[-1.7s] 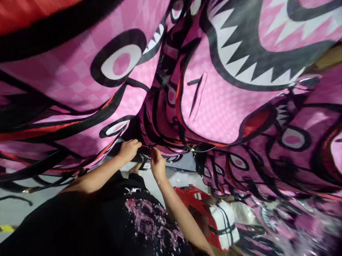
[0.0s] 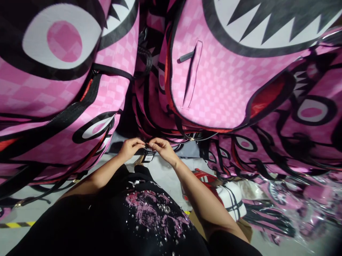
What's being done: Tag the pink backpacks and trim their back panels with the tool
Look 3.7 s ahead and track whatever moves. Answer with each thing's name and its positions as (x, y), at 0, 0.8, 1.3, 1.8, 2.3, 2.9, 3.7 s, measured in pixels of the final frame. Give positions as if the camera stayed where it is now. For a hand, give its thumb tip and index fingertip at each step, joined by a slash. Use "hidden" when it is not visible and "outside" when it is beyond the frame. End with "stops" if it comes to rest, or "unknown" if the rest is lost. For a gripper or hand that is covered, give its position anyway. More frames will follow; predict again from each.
black hang tag with white label and red string: (148, 156) (150, 161) (153, 163) (156, 164) (159, 165) hidden hidden
left hand: (144, 143)/(145, 144) (142, 148)/(143, 148) (141, 148)/(144, 147) (143, 148)/(146, 145) (145, 148)/(143, 148) (147, 150)/(144, 149) (147, 150)/(142, 149)

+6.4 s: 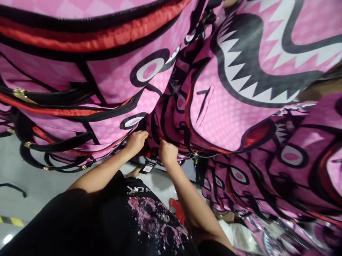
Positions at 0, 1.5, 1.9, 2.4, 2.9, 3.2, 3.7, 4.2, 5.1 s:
left hand: (146, 136)/(149, 137) (151, 147)/(153, 147) (150, 146)/(154, 144) (158, 143)/(164, 143) (159, 145)/(159, 148) (157, 145)/(159, 148) (154, 145)/(156, 148) (155, 143)/(153, 146) (157, 145)/(157, 148)

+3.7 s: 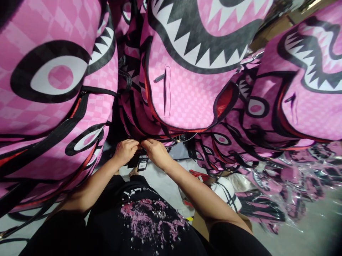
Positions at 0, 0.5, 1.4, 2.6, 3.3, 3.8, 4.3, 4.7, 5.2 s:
black hang tag with white label and red string: hidden hidden hidden hidden (193, 132) (194, 131) (187, 133) (196, 132) (201, 134)
left hand: (135, 145)/(138, 148) (136, 144)/(135, 147) (138, 145)/(139, 147) (136, 144)/(134, 144) (144, 150)/(141, 147) (156, 160)/(153, 155) (188, 113)/(184, 114) (188, 111)/(184, 111) (191, 116)/(186, 114)
right hand: (145, 146)/(142, 147) (144, 147)/(141, 144) (145, 143)/(143, 143) (141, 145)/(140, 142) (147, 149)/(144, 145) (195, 128)/(188, 128) (191, 120)/(187, 122) (200, 123)/(197, 123) (207, 127)/(204, 130)

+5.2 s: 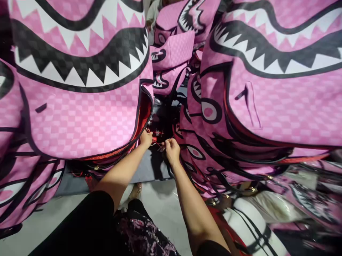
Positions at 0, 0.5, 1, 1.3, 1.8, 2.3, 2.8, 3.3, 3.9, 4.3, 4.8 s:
black hang tag with white label and red string: (162, 149) (150, 158) (155, 164) (158, 159) (158, 162) hidden hidden hidden hidden hidden (54, 168)
right hand: (167, 140)/(166, 143) (155, 141)/(154, 144) (150, 143)/(153, 148) (150, 143)/(153, 147) (159, 153)/(156, 149) (79, 168)/(80, 157) (78, 150)/(82, 142) (82, 150)/(91, 145) (81, 151)/(90, 148) (71, 151)/(81, 148) (53, 154)/(60, 154)

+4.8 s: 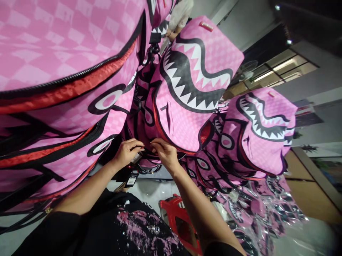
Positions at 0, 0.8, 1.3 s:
right hand: (153, 143)/(149, 144) (155, 148)/(151, 150) (154, 150)/(150, 152)

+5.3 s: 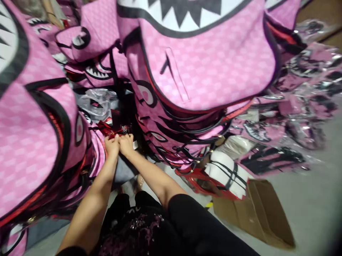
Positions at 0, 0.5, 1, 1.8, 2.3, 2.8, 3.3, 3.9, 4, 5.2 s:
black hang tag with white label and red string: (134, 145) (142, 180) (156, 177) (173, 174) (164, 179) (168, 174) (167, 172) (167, 172) (167, 173) (165, 170)
left hand: (119, 136)/(115, 135) (131, 149)/(124, 142) (159, 175)/(160, 176) (171, 172)/(172, 172) (165, 174)/(165, 170) (169, 178)/(173, 180) (168, 173)/(171, 175) (169, 173)/(171, 176) (169, 173)/(171, 176) (168, 174)/(168, 174)
right hand: (119, 141)/(118, 142) (143, 168)/(141, 172) (169, 173)/(172, 176) (179, 172)/(179, 174) (182, 172)/(181, 173) (173, 172)/(173, 175) (173, 173)/(173, 176) (173, 174)/(172, 177) (173, 174)/(172, 177) (171, 175)/(171, 179)

